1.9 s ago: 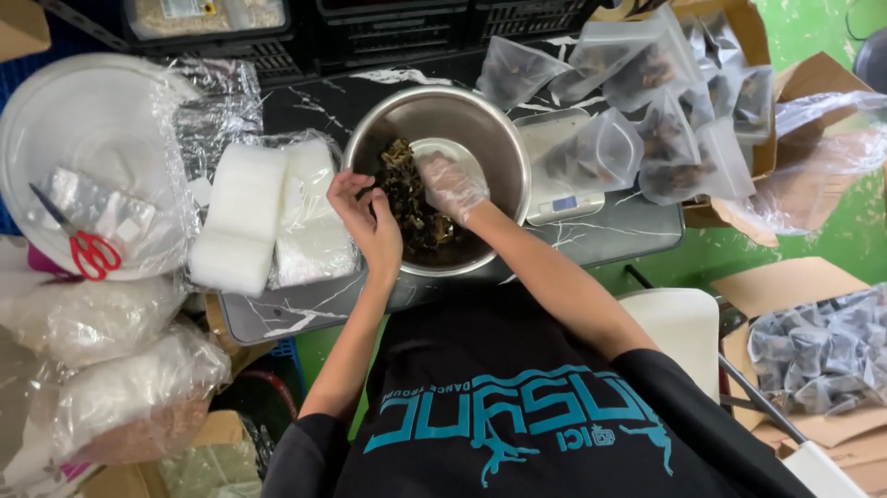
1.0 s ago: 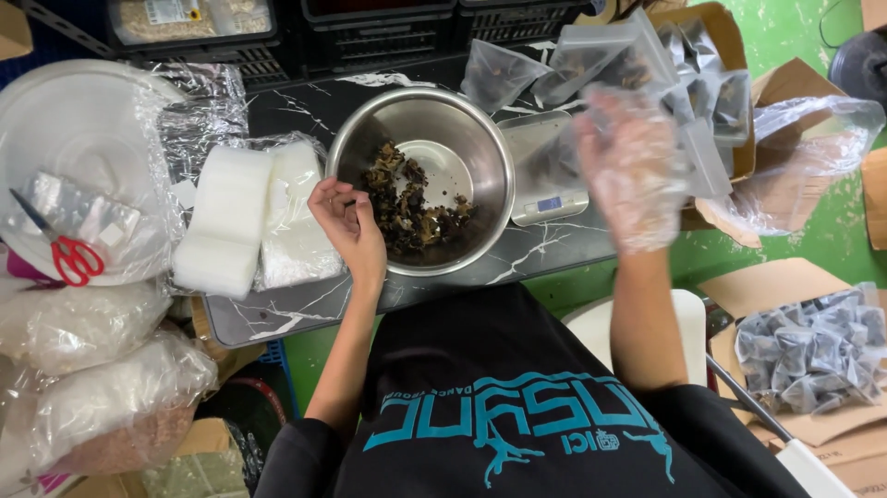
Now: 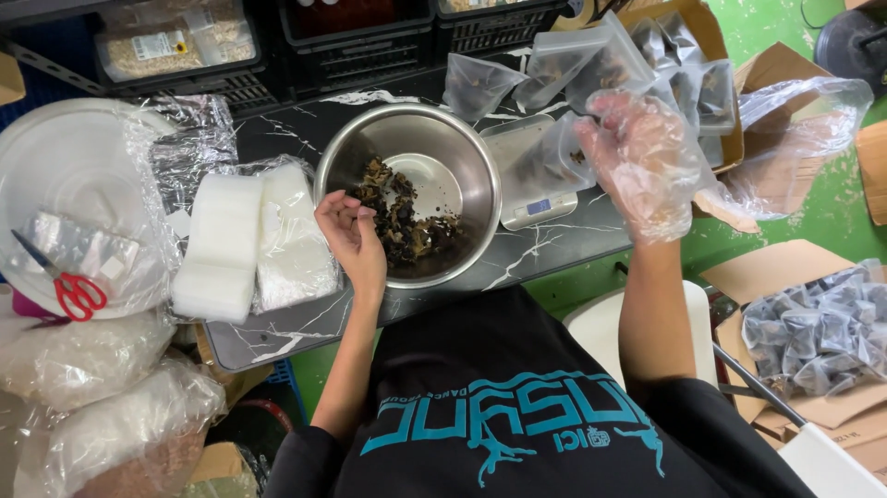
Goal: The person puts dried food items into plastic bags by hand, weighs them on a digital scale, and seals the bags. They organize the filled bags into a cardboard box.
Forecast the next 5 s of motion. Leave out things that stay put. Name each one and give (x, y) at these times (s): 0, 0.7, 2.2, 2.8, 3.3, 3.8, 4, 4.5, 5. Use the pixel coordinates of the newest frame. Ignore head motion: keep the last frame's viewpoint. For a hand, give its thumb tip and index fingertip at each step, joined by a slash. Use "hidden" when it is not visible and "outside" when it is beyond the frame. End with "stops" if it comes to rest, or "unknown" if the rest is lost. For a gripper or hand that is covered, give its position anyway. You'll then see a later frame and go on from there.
translucent zip pouch of dried food: (557, 156) (557, 156) (524, 167) (515, 162) (539, 154) (589, 139) (590, 151) (566, 158) (569, 159)
left hand: (359, 210)/(342, 196) (426, 197)/(413, 174) (525, 134)/(523, 134) (550, 185)/(506, 96) (550, 190)/(545, 106) (599, 173)/(585, 83) (604, 178)/(594, 94) (579, 178)/(576, 108) (562, 187)/(557, 113)
right hand: (582, 120)/(597, 108) (633, 181)/(621, 168) (558, 130)/(542, 138) (560, 130)/(532, 93) (561, 156)/(547, 141) (770, 38)/(652, 77) (624, 144)/(612, 147) (561, 163)/(564, 140) (593, 160)/(596, 144)

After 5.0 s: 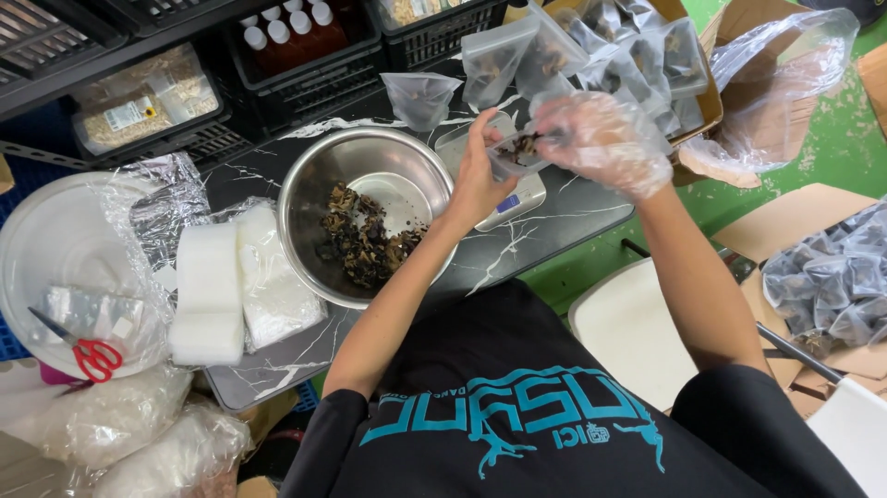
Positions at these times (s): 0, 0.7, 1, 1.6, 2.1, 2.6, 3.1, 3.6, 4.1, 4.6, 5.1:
left hand: (519, 180)/(495, 111) (385, 161)/(352, 111) (326, 184)/(307, 157) (312, 227)/(310, 215) (322, 233)/(322, 221) (316, 221)/(317, 211) (303, 228)/(301, 216) (306, 226)/(304, 215) (319, 224)/(318, 213) (305, 235)/(302, 226) (297, 238)/(295, 228)
right hand: (537, 150)/(538, 133) (449, 205)/(450, 168) (563, 130)/(575, 152) (402, 242)/(400, 244) (413, 263)/(413, 262) (523, 161)/(525, 147) (398, 225)/(399, 227) (451, 178)/(456, 182) (550, 142)/(539, 136) (527, 169)/(529, 149) (376, 279)/(334, 261)

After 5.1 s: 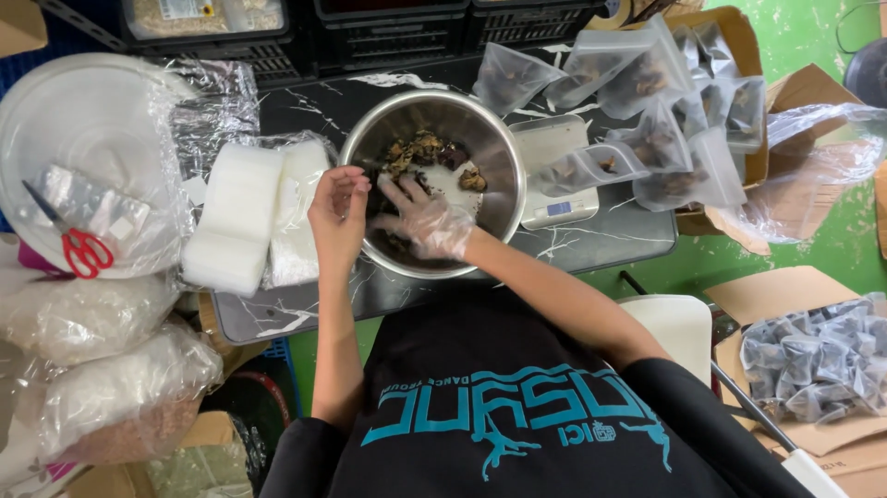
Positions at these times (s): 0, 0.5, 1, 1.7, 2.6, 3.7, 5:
left hand: (357, 186)/(359, 175) (338, 196)/(337, 184) (347, 197)/(347, 184) (373, 182)/(378, 172) (339, 198)/(340, 186) (369, 168)/(381, 166) (567, 197)/(584, 139)
right hand: (415, 249)/(378, 220) (482, 196)/(441, 169) (419, 220)/(423, 219) (646, 169)/(668, 142) (418, 179)/(423, 182) (653, 157)/(660, 157) (593, 190)/(609, 175)

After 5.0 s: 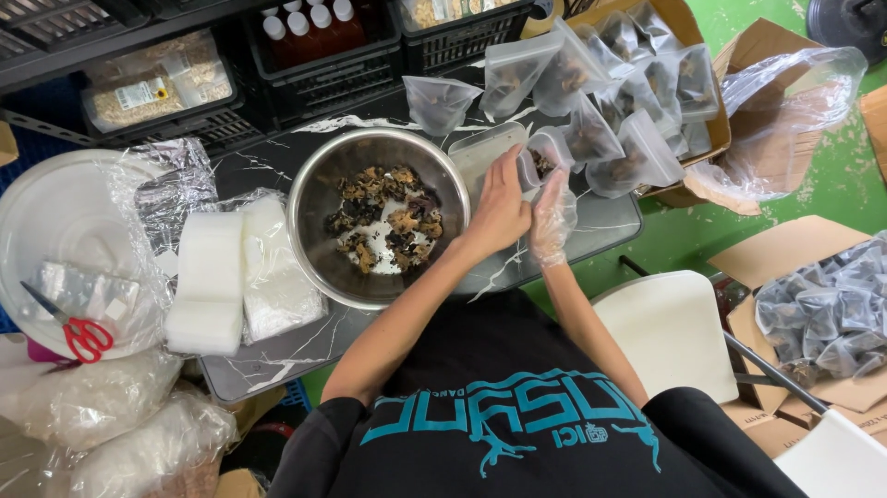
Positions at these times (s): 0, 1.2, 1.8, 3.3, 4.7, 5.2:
translucent zip pouch of dried food: (541, 163) (541, 152) (522, 162) stops
left hand: (514, 205)/(517, 147) (563, 192)/(540, 116) (516, 170)/(486, 110) (200, 268)/(223, 258) (208, 256)/(229, 247) (214, 247)/(237, 238)
right hand: (549, 190)/(560, 172) (561, 190)/(582, 170) (612, 144)/(591, 126) (344, 227)/(342, 218) (371, 195)/(373, 192) (384, 162)/(365, 162)

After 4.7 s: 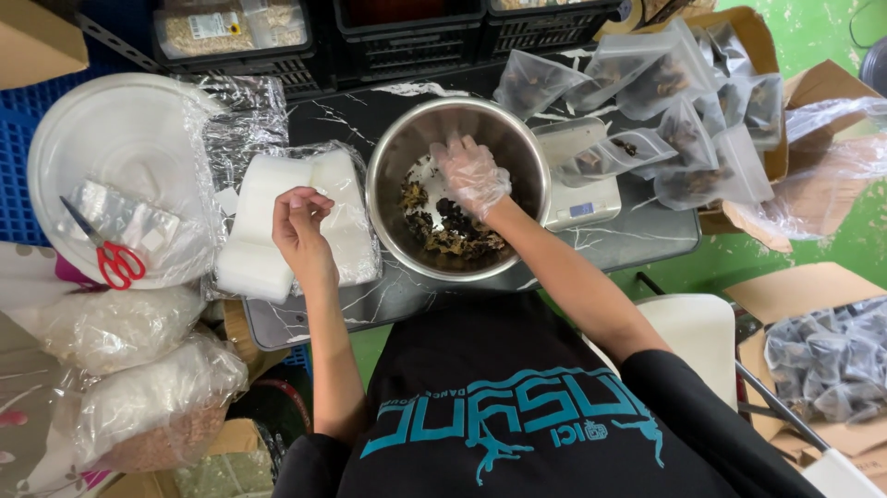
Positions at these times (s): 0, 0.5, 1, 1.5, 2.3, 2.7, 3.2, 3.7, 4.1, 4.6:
translucent zip pouch of dried food: (613, 156) (613, 156) (613, 156) (613, 156) (613, 156) (608, 151) (653, 205) (644, 210) (652, 210) (622, 198)
left hand: (290, 198)/(311, 194) (300, 190)/(320, 185) (302, 180)/(322, 177) (339, 167)/(360, 170) (543, 187)/(534, 141) (612, 187)/(611, 130) (665, 197)/(659, 176) (650, 199)/(630, 204) (662, 200)/(635, 217) (640, 161)/(640, 148)
right hand: (439, 167)/(440, 164) (466, 134)/(448, 131) (459, 149)/(455, 149) (663, 141)/(672, 134) (649, 181)/(658, 151) (621, 151)/(621, 150) (701, 192)/(667, 180) (685, 208)/(684, 196) (696, 206)/(697, 169) (685, 164)/(666, 159)

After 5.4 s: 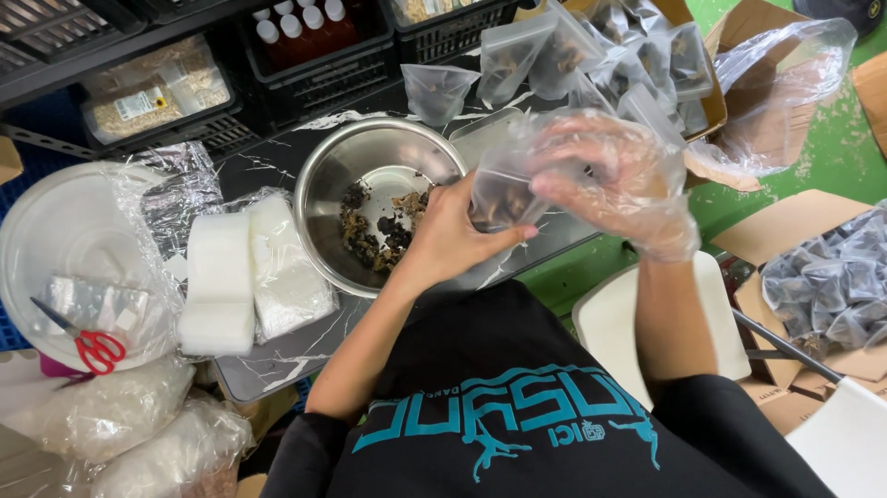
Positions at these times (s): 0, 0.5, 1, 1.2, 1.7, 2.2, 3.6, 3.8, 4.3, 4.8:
translucent zip pouch of dried food: (510, 194) (513, 267) (509, 269) (513, 270) (512, 271) (508, 247) (514, 232) (512, 239) (513, 246) (541, 217)
left hand: (531, 234)/(506, 190) (534, 257)/(519, 233) (533, 248)/(530, 234) (536, 246)/(532, 238) (541, 226)/(543, 217) (530, 204)/(532, 199) (516, 191)/(514, 193) (531, 206)/(528, 202) (509, 203)/(519, 201) (537, 190)/(531, 186)
right hand: (538, 182)/(535, 174) (532, 228)/(557, 220) (548, 228)/(557, 221) (548, 232)/(572, 229) (551, 246)/(542, 241) (538, 199)/(537, 189) (539, 201)/(543, 203) (532, 206)/(540, 210) (539, 216)/(534, 222) (559, 194)/(552, 192)

